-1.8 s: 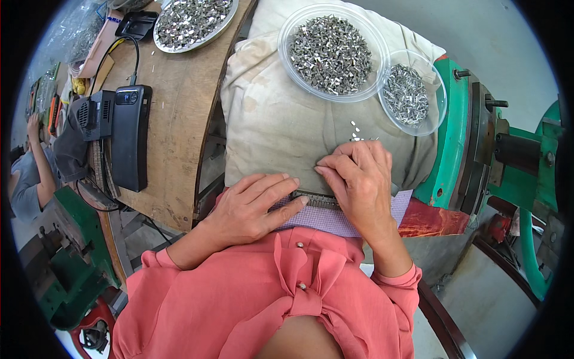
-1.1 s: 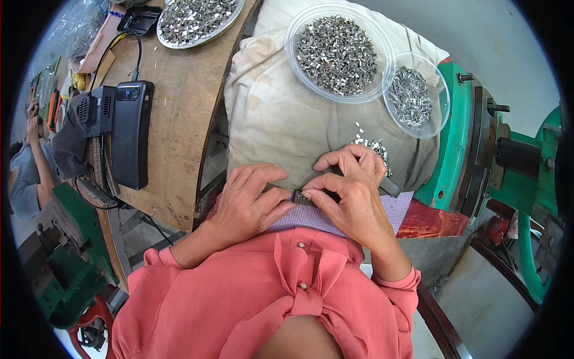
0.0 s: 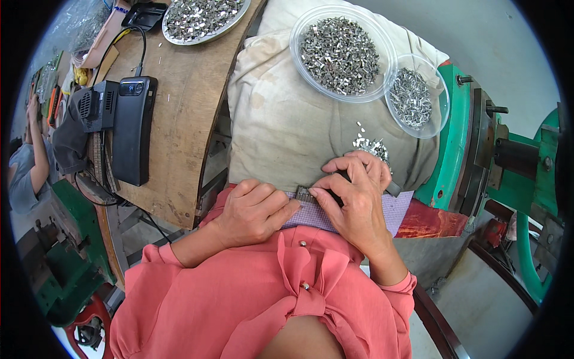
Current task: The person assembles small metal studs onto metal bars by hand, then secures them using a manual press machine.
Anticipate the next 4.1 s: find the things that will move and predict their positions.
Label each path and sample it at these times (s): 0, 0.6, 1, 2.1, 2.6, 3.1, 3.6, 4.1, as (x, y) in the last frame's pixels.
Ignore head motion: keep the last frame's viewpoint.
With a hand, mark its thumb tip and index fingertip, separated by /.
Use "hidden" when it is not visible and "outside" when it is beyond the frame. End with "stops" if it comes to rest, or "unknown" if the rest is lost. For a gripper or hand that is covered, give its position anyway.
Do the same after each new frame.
slotted dark metal jig bar: (310, 197) (325, 199) (327, 199) (319, 198) (339, 201) stops
left hand: (289, 210)/(293, 204) (289, 211)/(295, 205) (289, 212)/(294, 206) (296, 168)/(296, 162) (321, 174)/(331, 146) (337, 181)/(362, 152) (324, 176)/(345, 131) (271, 193)/(272, 171)
right hand: (316, 194)/(321, 189) (339, 187)/(340, 180) (338, 194)/(331, 186) (325, 194)/(328, 188) (338, 181)/(341, 168) (359, 184)/(362, 177) (365, 187)/(368, 183) (354, 205)/(356, 197)

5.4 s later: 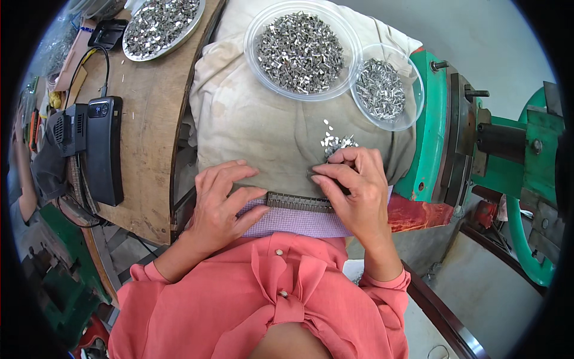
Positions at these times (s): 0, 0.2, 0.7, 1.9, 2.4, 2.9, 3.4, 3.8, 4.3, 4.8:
slotted dark metal jig bar: (300, 203) (298, 202) (295, 202) (282, 209) (284, 200) (285, 200) (277, 195) (280, 197) (305, 202) (310, 201)
left hand: (261, 210)/(257, 195) (264, 211)/(259, 196) (265, 211)/(260, 196) (244, 219)/(241, 208) (245, 209)/(241, 196) (246, 210)/(241, 194) (237, 207)/(230, 192) (235, 204)/(228, 190) (256, 204)/(253, 189) (258, 204)/(256, 190)
right hand: (319, 182)/(321, 171) (312, 183)/(314, 172) (314, 203)/(317, 194) (323, 194)/(324, 187) (326, 195)/(330, 191) (318, 201)/(320, 194) (323, 207)/(323, 201) (324, 208)/(324, 200) (388, 141)/(394, 133) (353, 193)/(365, 180)

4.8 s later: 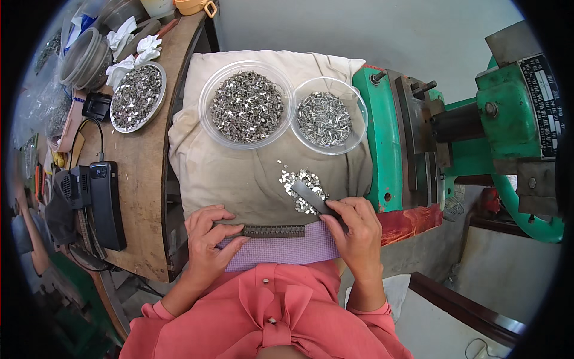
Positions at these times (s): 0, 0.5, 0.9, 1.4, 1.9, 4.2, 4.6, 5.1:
right hand: (325, 219)/(332, 204) (323, 217)/(331, 202) (322, 218)/(329, 204) (305, 239)/(305, 234) (304, 234)/(304, 229) (303, 244)/(301, 235) (303, 246)/(301, 238) (323, 240)/(322, 233)

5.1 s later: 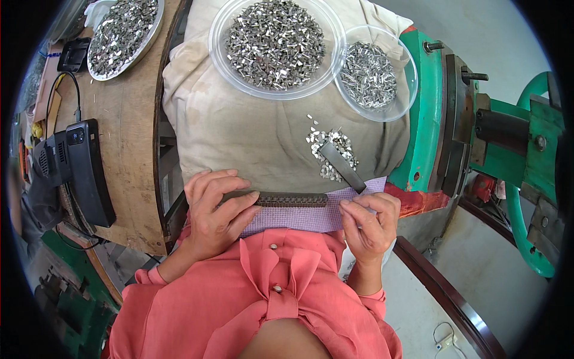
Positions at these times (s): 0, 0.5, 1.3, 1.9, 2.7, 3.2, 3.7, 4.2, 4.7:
slotted dark metal jig bar: (291, 199) (289, 198) (285, 194) (289, 192) (300, 210) (451, 209) (441, 201) (442, 186) (447, 176)
flat gray metal strip: (343, 168) (342, 167) (295, 201) (298, 204) (308, 211) (465, 220) (455, 211) (454, 198) (461, 185)
left hand: (254, 210)/(252, 198) (251, 208)/(249, 197) (247, 199)/(237, 197) (257, 202)/(246, 198) (266, 217)/(272, 203) (448, 185)/(460, 182) (450, 178)/(452, 172) (432, 187)/(441, 178) (425, 178)/(448, 170)
right hand: (340, 208)/(343, 203) (344, 189)/(355, 176) (314, 207)/(318, 190) (313, 209)/(320, 191) (323, 214)/(331, 203) (441, 219)/(455, 220) (427, 213)/(442, 212) (426, 194)/(441, 193) (455, 163)/(455, 154)

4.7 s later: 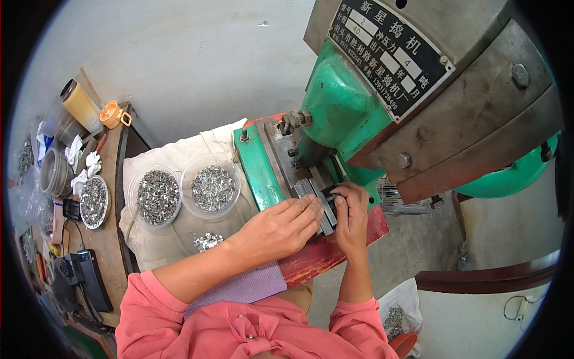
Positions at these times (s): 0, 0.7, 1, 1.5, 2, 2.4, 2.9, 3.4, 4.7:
slotted dark metal jig bar: (322, 215) (321, 216) (320, 212) (318, 208) (314, 185) (312, 176) (313, 173) (314, 173) (316, 204)
flat gray metal strip: (324, 215) (323, 216) (322, 212) (320, 207) (315, 184) (314, 175) (314, 172) (315, 172) (318, 203)
green press handwheel: (511, 175) (511, 175) (511, 175) (515, 174) (515, 177) (519, 184) (524, 182) (520, 183) (503, 178)
steel sliding die block: (317, 201) (317, 201) (317, 201) (317, 203) (313, 181) (312, 173) (312, 170) (313, 170) (316, 201)
left hand: (300, 230)/(317, 210) (302, 230)/(319, 211) (300, 234)/(317, 210) (315, 239)/(294, 183) (309, 206)/(294, 156) (310, 194)/(295, 148) (311, 192)/(294, 144) (311, 192)/(296, 145) (308, 226)/(296, 175)
right hand: (337, 197)/(335, 190) (333, 193)/(331, 197) (353, 196)/(351, 187) (511, 179)/(510, 169) unknown

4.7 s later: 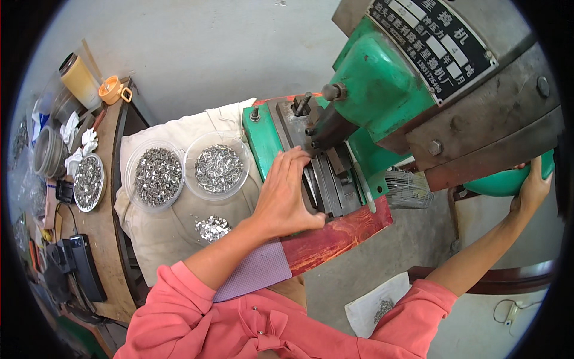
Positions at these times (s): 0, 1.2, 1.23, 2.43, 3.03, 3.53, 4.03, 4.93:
slotted dark metal jig bar: (326, 189) (326, 202) (326, 203) (219, 274) (210, 271) (213, 270) (205, 282) (150, 160)
flat gray metal strip: (328, 188) (330, 197) (330, 198) (191, 271) (191, 274) (270, 254) (257, 251) (257, 251)
green press handwheel: (507, 180) (423, 145) (423, 145) (423, 145) (423, 145) (423, 145) (423, 145) hidden
steel sliding die block: (327, 186) (329, 194) (329, 196) (311, 188) stops
left hand: (315, 212)/(308, 158) (315, 229)/(317, 165) (314, 229)/(317, 166) (201, 282)/(203, 270) (202, 280)/(200, 264) (202, 282)/(200, 265) (185, 273)/(206, 277) (137, 179)/(140, 165)
right hand: (534, 147)/(533, 151) (342, 218)/(351, 218) (336, 222)/(347, 222) (240, 277)/(242, 265) (233, 276)/(226, 265) (289, 260)/(291, 248) (222, 284)/(208, 272) outside/(213, 344)

